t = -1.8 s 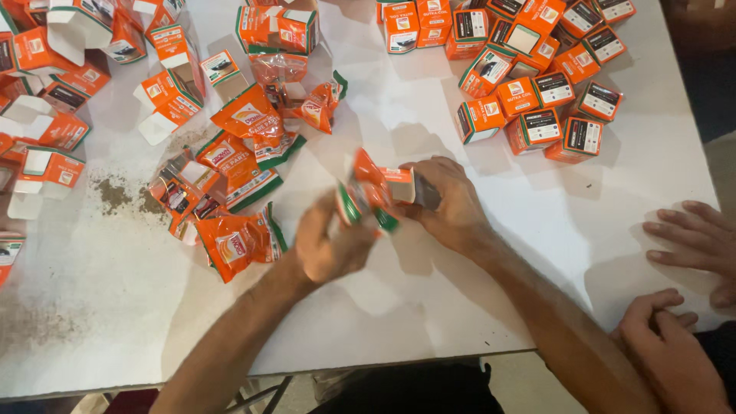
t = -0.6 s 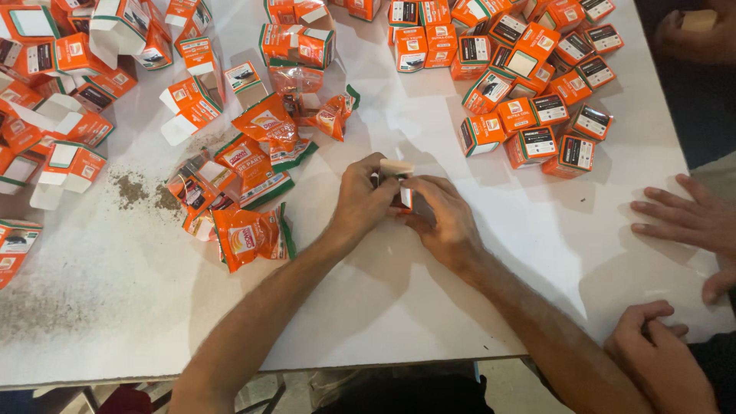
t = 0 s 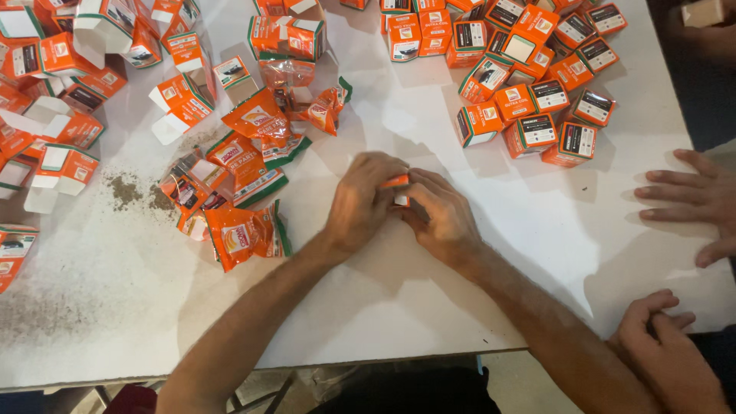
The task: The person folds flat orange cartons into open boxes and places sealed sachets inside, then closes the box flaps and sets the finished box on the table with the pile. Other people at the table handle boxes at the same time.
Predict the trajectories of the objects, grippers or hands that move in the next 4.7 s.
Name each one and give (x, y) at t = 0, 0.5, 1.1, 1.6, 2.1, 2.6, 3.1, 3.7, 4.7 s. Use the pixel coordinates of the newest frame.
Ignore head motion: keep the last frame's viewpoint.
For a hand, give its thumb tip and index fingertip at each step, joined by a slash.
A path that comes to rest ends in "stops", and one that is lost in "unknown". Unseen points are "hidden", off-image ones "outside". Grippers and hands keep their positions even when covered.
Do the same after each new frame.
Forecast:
orange carton: (184, 99) (184, 99) (184, 99) (184, 99) (267, 113) (387, 196) (421, 196) (412, 185) (409, 183)
orange and green sachet: (246, 235) (246, 235) (246, 235) (246, 235) (246, 235) (266, 212) (406, 200) (407, 183) hidden
left hand: (391, 187)/(397, 170) (394, 209)/(390, 194) (384, 227)/(390, 213) (175, 154)/(141, 126) (247, 128)/(249, 101) (262, 243)/(280, 204) (402, 210)/(412, 191) (404, 189)/(398, 164) (398, 178)/(412, 162)
right hand: (399, 212)/(398, 184) (404, 211)/(418, 180) (408, 209)/(404, 193) (389, 189)/(414, 128) (378, 218)/(399, 147) (389, 218)/(397, 176) (413, 216)/(412, 178) (408, 209)/(414, 166) (415, 206)/(418, 176)

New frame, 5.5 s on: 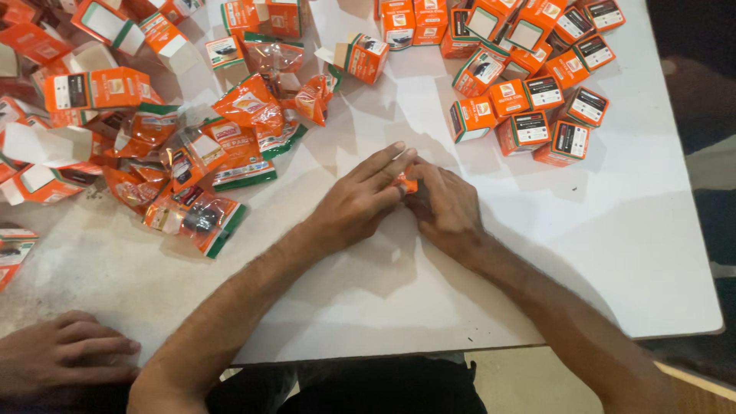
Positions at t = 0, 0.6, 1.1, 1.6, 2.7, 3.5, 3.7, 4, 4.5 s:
orange and green sachet: (316, 97) (316, 97) (316, 97) (327, 93) (382, 167) hidden hidden hidden hidden
left hand: (397, 196)/(395, 193) (224, 58)/(208, 42) (359, 143)/(361, 127) (335, 106)/(332, 85) (386, 169)/(364, 149) (378, 164)/(374, 161) (363, 160)/(371, 162) (378, 163)/(381, 156) (387, 192)/(383, 175)
right hand: (409, 200)/(414, 176) (401, 159)/(438, 98) (379, 203)/(406, 127) (383, 196)/(390, 149) (388, 200)/(398, 154) (393, 197)/(386, 160) (389, 198)/(388, 166) (386, 196)/(394, 168) (390, 194)/(411, 159)

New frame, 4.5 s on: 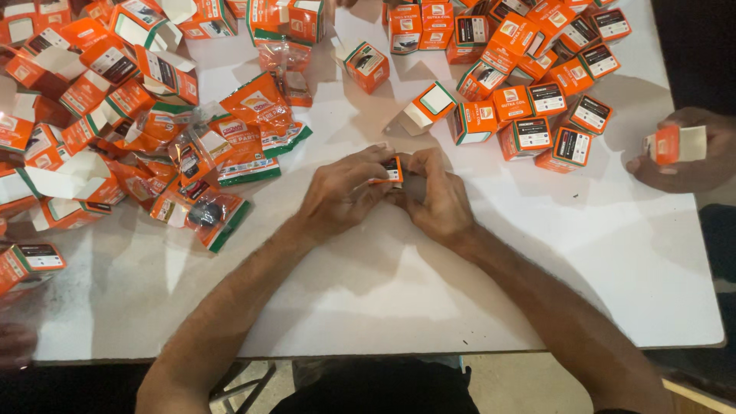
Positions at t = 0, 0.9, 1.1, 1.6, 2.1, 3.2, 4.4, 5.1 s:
orange carton: (391, 174) (411, 108) hidden hidden hidden hidden hidden hidden
orange carton: (430, 106) (425, 101) (425, 100) (380, 167) (395, 169) (392, 166) stops
orange and green sachet: (260, 106) (260, 106) (260, 106) (274, 120) (380, 165) hidden hidden hidden
left hand: (389, 193)/(386, 176) (354, 169)/(355, 148) (359, 171)/(365, 150) (290, 134)/(308, 110) (392, 184)/(377, 174) (388, 165)/(381, 152) (381, 181)/(386, 152) (381, 183)/(382, 161)
right hand: (392, 196)/(414, 161) (416, 145)/(419, 125) (430, 128)/(413, 83) (385, 188)/(390, 143) (394, 194)/(393, 153) (387, 193)/(399, 147) (392, 189)/(400, 155) (399, 176)/(394, 148)

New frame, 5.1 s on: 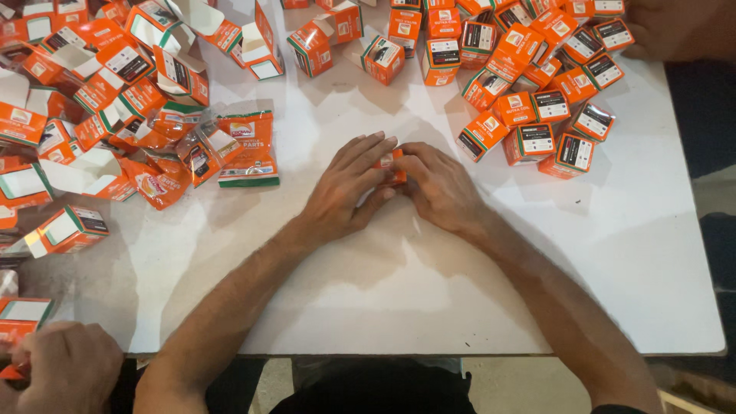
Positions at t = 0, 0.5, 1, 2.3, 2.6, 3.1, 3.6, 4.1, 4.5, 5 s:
orange carton: (311, 48) (319, 34) (404, 158) (409, 178) (405, 174) (394, 172) (386, 176) (392, 180) (395, 183) (463, 41)
orange and green sachet: (246, 148) (246, 148) (246, 148) (394, 172) (395, 170) (389, 170) hidden hidden hidden hidden
orange carton: hidden hidden (282, 59) (303, 84) (303, 84) (303, 84) (303, 84) (303, 84) (303, 84) (314, 81)
left hand: (387, 185)/(388, 163) (341, 34)/outside (266, 90)/(270, 22) (400, 190)/(394, 166) (391, 175)/(390, 165) (387, 163)/(377, 158) (377, 165)/(387, 166) (386, 199)/(392, 175) (390, 203)/(392, 182) (307, 103)/(319, 60)
right hand: (404, 179)/(400, 151) (397, 177)/(403, 132) (401, 175)/(415, 138) (391, 204)/(391, 170) (393, 202)/(392, 169) (396, 202)/(407, 148) (392, 200)/(393, 165) (396, 199)/(414, 170) (394, 198)/(402, 170) (410, 139)/(442, 87)

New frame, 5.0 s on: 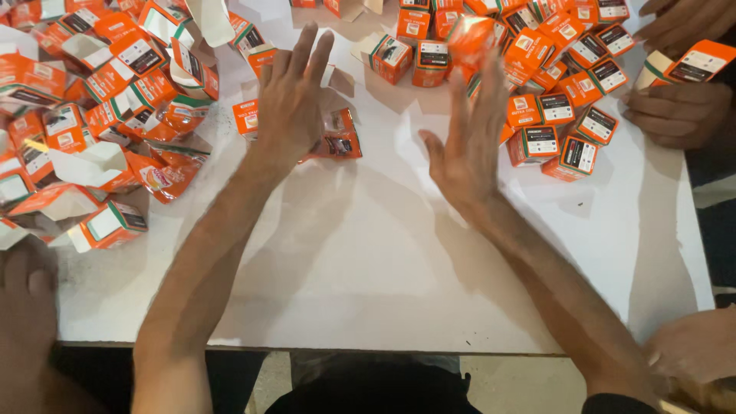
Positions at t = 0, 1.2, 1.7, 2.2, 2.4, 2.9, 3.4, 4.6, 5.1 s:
orange carton: (322, 78) (417, 179) (412, 184) (406, 177) (407, 170) (392, 175) (397, 178) (401, 175) (403, 177)
orange and clear sachet: (330, 136) (383, 180) (397, 190) (400, 173) (402, 172) hidden hidden hidden hidden
left hand: (314, 100)/(328, 58) (373, 187)/(370, 168) (396, 206)/(405, 165) (394, 164)/(390, 148) (390, 153)/(392, 151) (386, 164)/(386, 166) (390, 197)/(394, 172) (395, 191)/(394, 179) (395, 197)/(400, 184)
right hand: (415, 138)/(450, 86) (398, 199)/(397, 166) (397, 203)/(398, 164) (395, 202)/(403, 161) (398, 196)/(418, 149) (396, 198)/(397, 169) (404, 196)/(417, 167) (405, 195)/(405, 171) (402, 196)/(406, 170)

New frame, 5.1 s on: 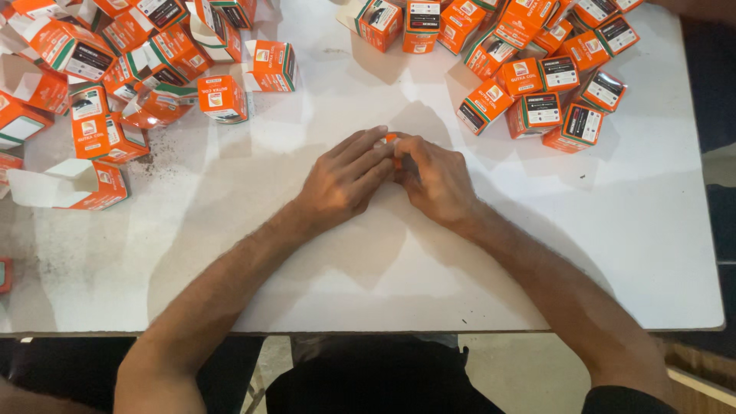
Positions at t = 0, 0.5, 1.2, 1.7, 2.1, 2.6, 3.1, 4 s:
orange carton: (394, 152) (417, 75) hidden hidden hidden hidden hidden hidden
orange carton: (273, 66) (273, 66) (273, 66) (273, 66) (317, 188) (396, 147) (406, 163) (392, 160)
orange and green sachet: (160, 105) (160, 105) (201, 112) (225, 117) (219, 132) (347, 166) (397, 163) hidden
left hand: (387, 174)/(391, 159) (344, 132)/(335, 90) (221, 115)/(196, 63) (233, 143)/(216, 119) (238, 146)/(210, 108) (360, 179)/(338, 172) (397, 184)/(397, 162) (389, 154)/(396, 147)
right hand: (395, 172)/(398, 145) (395, 123)/(430, 66) (387, 178)/(370, 126) (307, 234)/(270, 195) (330, 214)/(309, 161) (395, 173)/(406, 121) (400, 187)/(402, 148) (395, 188)/(403, 148)

